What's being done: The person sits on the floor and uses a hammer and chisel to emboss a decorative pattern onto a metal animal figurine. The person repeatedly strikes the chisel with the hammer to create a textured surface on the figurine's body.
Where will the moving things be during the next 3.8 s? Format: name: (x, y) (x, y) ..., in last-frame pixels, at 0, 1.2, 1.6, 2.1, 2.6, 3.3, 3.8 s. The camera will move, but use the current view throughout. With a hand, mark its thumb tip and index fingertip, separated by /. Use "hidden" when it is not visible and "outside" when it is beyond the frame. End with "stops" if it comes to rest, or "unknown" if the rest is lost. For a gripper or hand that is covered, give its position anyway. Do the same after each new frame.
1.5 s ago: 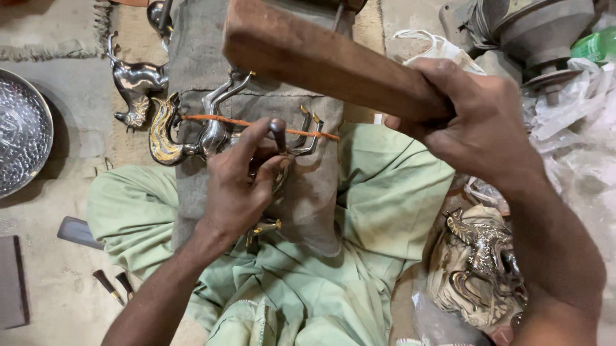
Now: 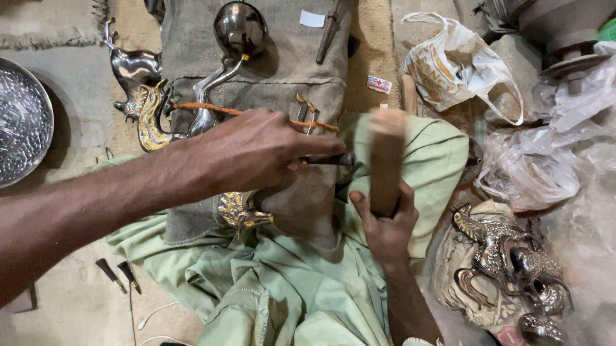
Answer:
wooden bar mallet: (386, 165) (392, 150) (407, 148) (339, 119) (254, 139) (353, 123) (343, 134)
dark metal chisel: (327, 160) (314, 139) (313, 152) (280, 143) (287, 141) (296, 138) (297, 135)
left hand: (285, 171)/(341, 145) (282, 147)/(329, 126) (274, 163)/(327, 132) (273, 160)/(288, 115) (253, 162)/(234, 147) (279, 159)/(301, 119) (279, 164)/(309, 112)
right hand: (357, 195)/(384, 183) (358, 184)/(380, 183) (368, 175)/(389, 164) (395, 142)/(400, 113) (382, 115)/(365, 92) (369, 187)/(393, 150) (372, 193)/(396, 157)

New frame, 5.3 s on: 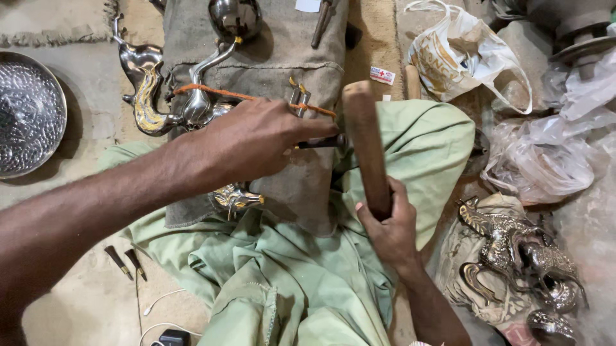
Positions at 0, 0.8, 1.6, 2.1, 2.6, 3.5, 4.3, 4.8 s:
wooden bar mallet: (368, 152) (345, 112) (294, 172) (360, 148) (370, 164) (378, 190) (355, 108) (307, 112)
dark metal chisel: (322, 142) (276, 125) (297, 130) (311, 132) (322, 136) (318, 164) (292, 125) (242, 164)
left hand: (294, 154)/(335, 129) (268, 143)/(267, 96) (264, 190)/(254, 163) (283, 159)/(316, 121) (295, 152)/(326, 124) (282, 154)/(330, 158) (274, 152)/(292, 103) (263, 155)/(249, 137)
right hand: (360, 205)/(379, 184) (416, 158)/(414, 116) (420, 150)/(407, 122) (350, 208)/(368, 187) (351, 217)/(372, 204) (334, 232)/(356, 217) (404, 165)/(410, 121) (404, 96)/(391, 66)

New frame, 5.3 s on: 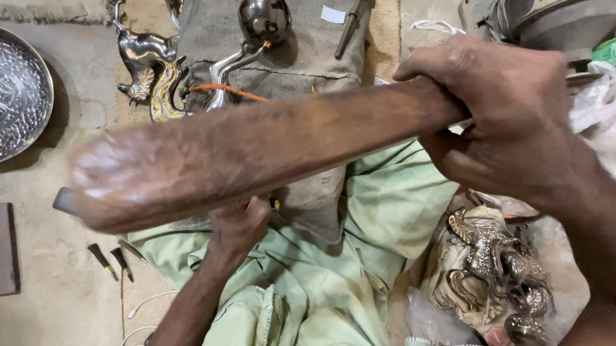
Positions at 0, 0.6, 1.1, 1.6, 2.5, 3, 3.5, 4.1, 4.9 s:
wooden bar mallet: (279, 146) (296, 158) (347, 88) (369, 89) (396, 161) (370, 137) (288, 81) (274, 131) (255, 84)
dark metal chisel: hidden hidden (243, 159) (249, 161) (330, 166) (309, 147) (267, 146) (245, 177) (261, 140)
left hand: (264, 179)/(262, 167) (266, 186)/(262, 170) (268, 163)/(244, 149) (272, 156)/(255, 141) (308, 180)/(346, 159) (286, 165)/(325, 121) (276, 167)/(261, 133) (266, 168)/(238, 150) (282, 160)/(258, 128)
right hand: (410, 109)/(402, 68) (424, 102)/(401, 74) (416, 57)/(399, 43) (436, 70)/(422, 42) (380, 179)/(392, 171) (389, 161)/(406, 141) (403, 108)/(381, 75) (378, 106)/(354, 74) (403, 83)/(374, 58)

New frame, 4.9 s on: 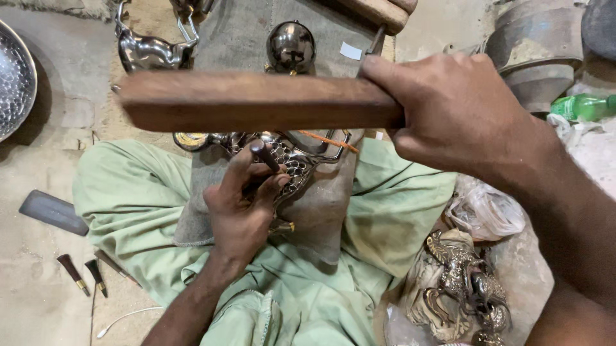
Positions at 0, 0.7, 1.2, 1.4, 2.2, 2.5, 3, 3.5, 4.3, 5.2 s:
wooden bar mallet: (265, 102) (367, 114) (416, 179) (389, 188) (298, 95) (285, 128) (271, 128) (290, 117) (363, 114) (410, 190)
dark metal chisel: (265, 157) (307, 149) (331, 188) (329, 188) (271, 154) (255, 168) (249, 167) (259, 161) (308, 154) (328, 183)
left hand: (283, 178)/(264, 145) (294, 172)/(316, 131) (297, 190)/(340, 183) (310, 199)/(341, 179) (275, 178)/(270, 140) (272, 178)/(254, 166) (273, 173)/(255, 163) (264, 175)/(247, 138) (277, 178)/(311, 141) (291, 182)/(345, 177)
right hand: (406, 117)/(381, 92) (389, 166)/(396, 136) (376, 192)/(392, 185) (372, 194)/(382, 193) (395, 132)/(374, 102) (391, 119)/(371, 98) (368, 98)/(347, 77) (390, 107)/(374, 84) (395, 172)/(390, 141) (380, 192)/(392, 187)

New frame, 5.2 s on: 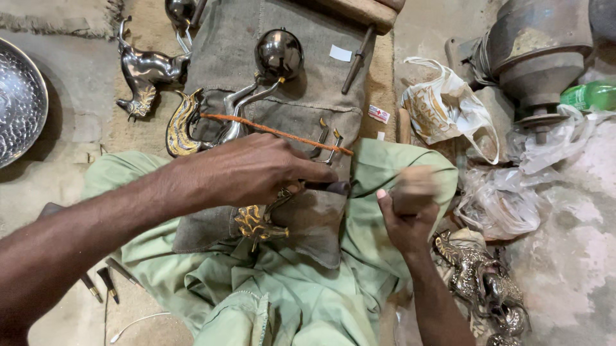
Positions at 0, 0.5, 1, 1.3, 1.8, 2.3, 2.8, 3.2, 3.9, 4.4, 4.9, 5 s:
wooden bar mallet: (414, 190) (402, 130) (268, 100) (271, 91) (367, 161) (383, 183) (408, 215) (400, 190) (402, 160) (393, 170) (478, 108) (500, 100)
dark metal chisel: (325, 186) (312, 155) (257, 158) (267, 152) (310, 164) (327, 168) (332, 190) (324, 128) (335, 150) (326, 167) (330, 146) (331, 149)
left hand: (289, 186)/(342, 179) (274, 178)/(311, 144) (277, 173)/(247, 145) (276, 171)/(259, 132) (283, 180)/(321, 140) (295, 179)/(342, 155) (297, 188)/(353, 184) (306, 146)/(345, 106) (306, 158)/(351, 140) (304, 168)/(332, 165) (304, 164)/(345, 134) (307, 163)/(345, 140)
right hand: (384, 193)/(396, 188) (394, 188)/(396, 163) (383, 122)/(366, 84) (404, 123)/(388, 101) (395, 193)/(402, 170) (364, 215)/(383, 205) (366, 226)/(387, 219) (368, 222)/(391, 211) (402, 195)/(422, 180) (412, 175)/(435, 166) (421, 149)/(445, 134) (418, 150)/(441, 133)

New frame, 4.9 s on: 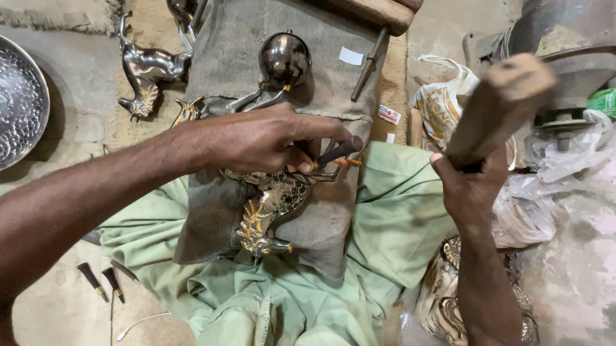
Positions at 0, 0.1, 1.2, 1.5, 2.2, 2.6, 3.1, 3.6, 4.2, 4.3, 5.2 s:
wooden bar mallet: (496, 112) (521, 105) (409, 67) (381, 76) (424, 48) (414, 106) (503, 114) (433, 143) (451, 124) (461, 106) (368, 45)
dark metal chisel: (337, 152) (338, 155) (310, 126) (295, 111) (302, 122) (320, 138) (331, 156) (345, 151) (342, 146) (333, 141) (286, 125)
left hand: (310, 170)/(353, 140) (313, 169)/(353, 146) (285, 154)/(306, 113) (293, 143)/(289, 103) (289, 156)/(293, 114) (294, 161)/(320, 123) (295, 170)/(338, 143) (318, 165)/(358, 137) (308, 156)/(349, 134) (299, 158)/(343, 126) (286, 153)/(275, 113)
right hand: (433, 154)/(459, 139) (430, 154)/(455, 138) (422, 139)/(425, 99) (431, 130)/(426, 95) (439, 122)/(432, 81) (431, 156)/(444, 120) (434, 172)/(453, 156) (424, 191)/(456, 161) (427, 176)/(451, 153) (424, 174)/(449, 148) (419, 114)/(420, 63)

